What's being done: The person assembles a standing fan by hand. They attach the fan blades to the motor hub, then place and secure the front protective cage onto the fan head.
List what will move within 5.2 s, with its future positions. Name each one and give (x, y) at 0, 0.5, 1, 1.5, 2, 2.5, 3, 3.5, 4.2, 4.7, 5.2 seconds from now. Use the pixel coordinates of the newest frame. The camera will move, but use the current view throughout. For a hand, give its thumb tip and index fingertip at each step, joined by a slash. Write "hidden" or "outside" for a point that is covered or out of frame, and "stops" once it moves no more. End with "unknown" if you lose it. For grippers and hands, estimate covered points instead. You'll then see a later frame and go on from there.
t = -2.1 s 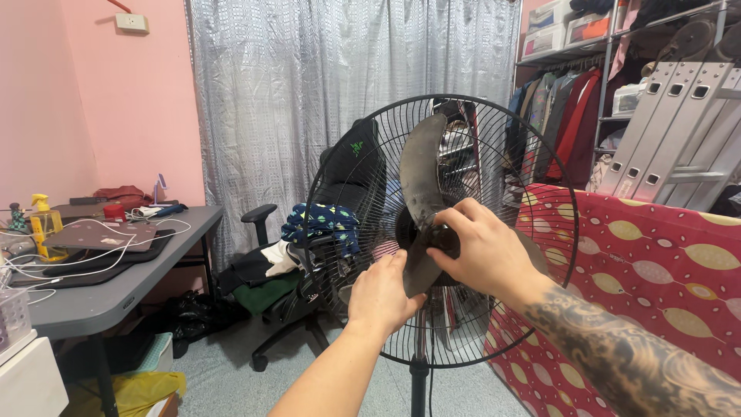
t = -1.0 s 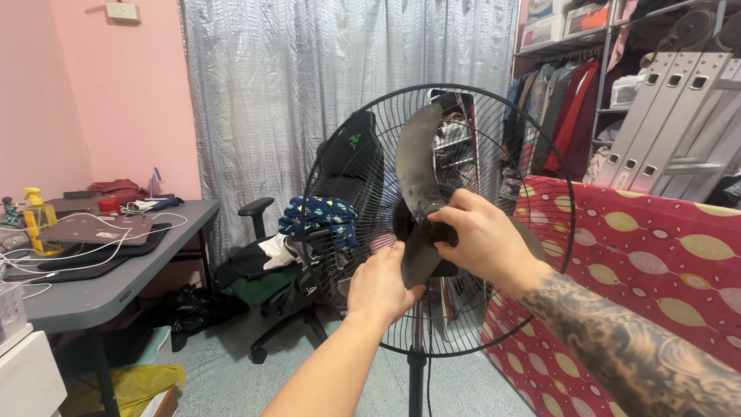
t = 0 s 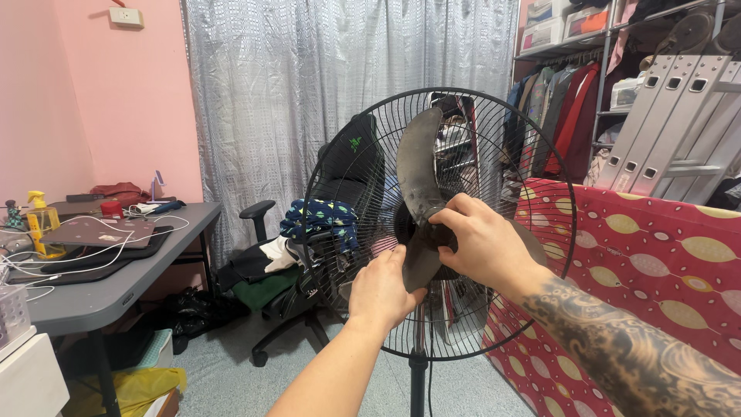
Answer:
black blade locking cap: (443, 235) (443, 236) (442, 236) (442, 236) (445, 233) (444, 235) (444, 235) (460, 206) stops
gray three-blade fan propeller: (430, 222) (429, 223) (429, 222) (429, 223) (432, 223) (430, 222) (431, 223) (455, 205) stops
left hand: (421, 296)/(398, 244) (422, 295)/(400, 246) (421, 295)/(398, 245) (420, 296)/(398, 245) (421, 296)/(399, 245) (422, 296)/(399, 244) (422, 295)/(399, 243) (409, 251)/(403, 255) (404, 287)/(412, 288) (410, 187)/(447, 184) (583, 190)/(619, 192)
right hand: (443, 249)/(435, 220) (444, 250)/(434, 220) (446, 251)/(433, 221) (436, 253)/(437, 220) (433, 245)/(443, 221) (438, 249)/(437, 223) (447, 249)/(435, 221) (452, 255)/(458, 244) (468, 279)/(466, 271) (614, 188)/(551, 196) outside

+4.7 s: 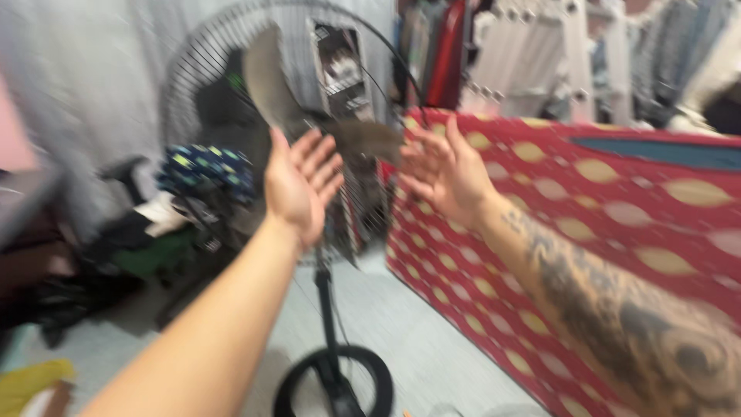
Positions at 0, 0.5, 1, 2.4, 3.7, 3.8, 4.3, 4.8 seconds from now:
black wire front fan cage: hidden outside outside outside (610, 350) (617, 348) (660, 358) (668, 343)
left hand: (270, 132)/(317, 130) (425, 121)/(461, 123) (568, 143)/(612, 144) (603, 330)/(599, 324) (594, 362)/(590, 373) (587, 354)/(584, 365) (553, 349)/(554, 367) (625, 346)/(612, 352)
right hand: (454, 119)/(413, 133) (655, 115)/(567, 124) outside (700, 367)/(672, 369) (671, 416)/outside outside outside (654, 348)/(674, 355)

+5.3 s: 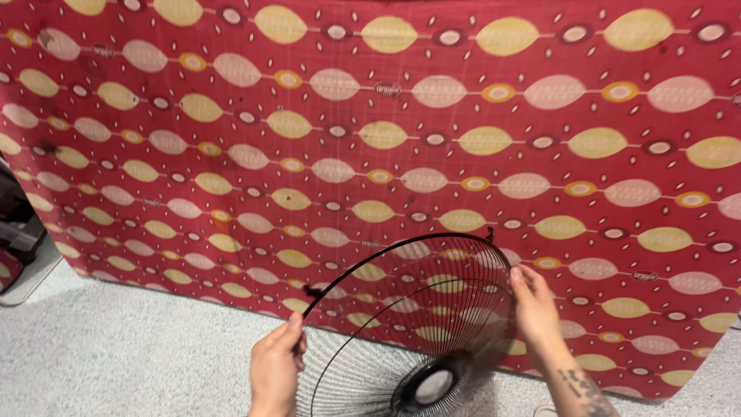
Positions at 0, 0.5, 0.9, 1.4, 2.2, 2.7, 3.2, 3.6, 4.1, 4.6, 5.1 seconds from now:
black wire front fan cage: (411, 342) (388, 340) (347, 363) (353, 344) (358, 370) (350, 372) (314, 409) outside (98, 325) hidden hidden
left hand: (294, 317)/(305, 345) (244, 333)/(227, 315) (266, 315)/(266, 340) (202, 340)/(218, 363) (202, 356)/(223, 363) (189, 350)/(209, 366) (114, 379)/(135, 406) outside outside outside unknown
right hand: (517, 271)/(515, 267) (457, 264)/(459, 276) (401, 265)/(408, 244) (473, 250)/(470, 232) (452, 256)/(431, 261) (424, 266)/(417, 284) (393, 267)/(388, 280) (338, 206)/(345, 225) unknown

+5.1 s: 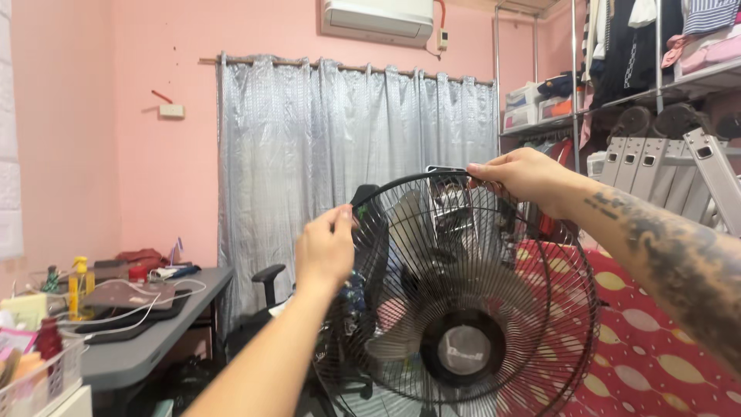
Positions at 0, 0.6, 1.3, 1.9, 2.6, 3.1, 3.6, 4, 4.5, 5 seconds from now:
black wire front fan cage: (459, 319) (450, 295) (455, 285) (454, 281) (451, 288) stops
left hand: (345, 205)/(347, 205) (355, 200)/(353, 210) (363, 192)/(354, 199) (363, 187)/(353, 198) (362, 189)/(351, 198) (361, 196)/(358, 201) (408, 206)/(360, 192) (419, 218)/(363, 194) (420, 222)/(360, 192) (421, 225)/(363, 194)
right hand: (471, 169)/(471, 189) (451, 165)/(461, 168) (450, 161)/(460, 163) (448, 161)/(460, 161) (449, 166)/(458, 163) (449, 167)/(458, 165) (447, 169)/(458, 167) (454, 169)/(464, 173) (440, 196)/(462, 164) (443, 214)/(465, 171)

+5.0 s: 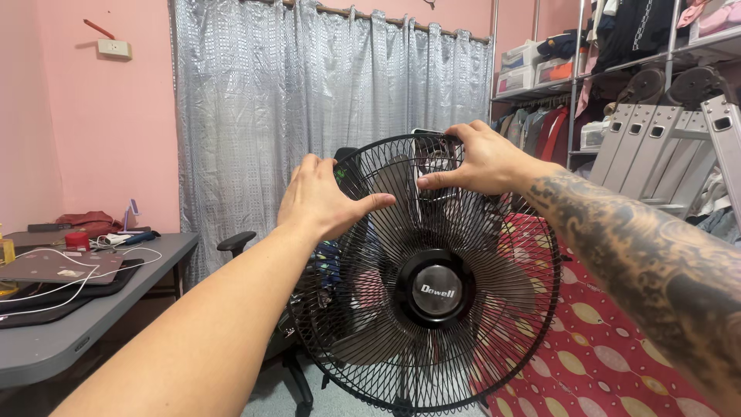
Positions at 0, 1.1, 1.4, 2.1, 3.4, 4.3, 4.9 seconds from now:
black wire front fan cage: (432, 281) (447, 283) (448, 285) (443, 290) (452, 280) (442, 270) (446, 272)
left hand: (395, 203)/(326, 163) (306, 221)/(307, 208) (303, 220)/(305, 205) (304, 225)/(307, 209) (306, 213)/(302, 203) (304, 217)/(301, 214) (302, 223)/(304, 215)
right hand: (424, 188)/(453, 134) (343, 205)/(343, 159) (320, 200)/(321, 197) (315, 205)/(320, 201) (432, 201)/(456, 135) (345, 232)/(330, 158) (347, 233)/(335, 157)

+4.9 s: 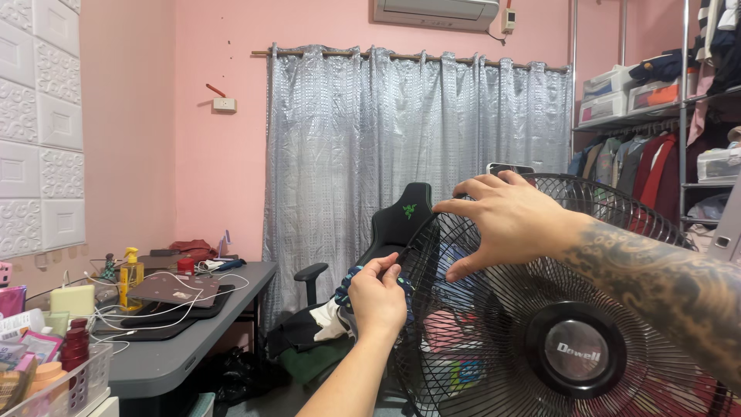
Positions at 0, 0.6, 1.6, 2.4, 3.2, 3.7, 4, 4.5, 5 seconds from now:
black wire front fan cage: (564, 336) (568, 331) (554, 336) (514, 343) (458, 313) (477, 307) (479, 304) (498, 304) (503, 312)
left hand: (394, 266)/(395, 257) (460, 312)/(389, 247) (526, 285)/(473, 213) (643, 281)/(627, 231) (626, 245)/(595, 189) (558, 201)/(511, 143) (572, 203)/(518, 147) (574, 203)/(517, 152) (574, 207)/(519, 155)
right hand: (453, 284)/(436, 203) (599, 235)/(647, 185) (602, 255)/(636, 200) (661, 263)/(648, 222) (647, 324)/(631, 321) (660, 333)/(640, 326) outside outside/(385, 416) outside/(566, 412)

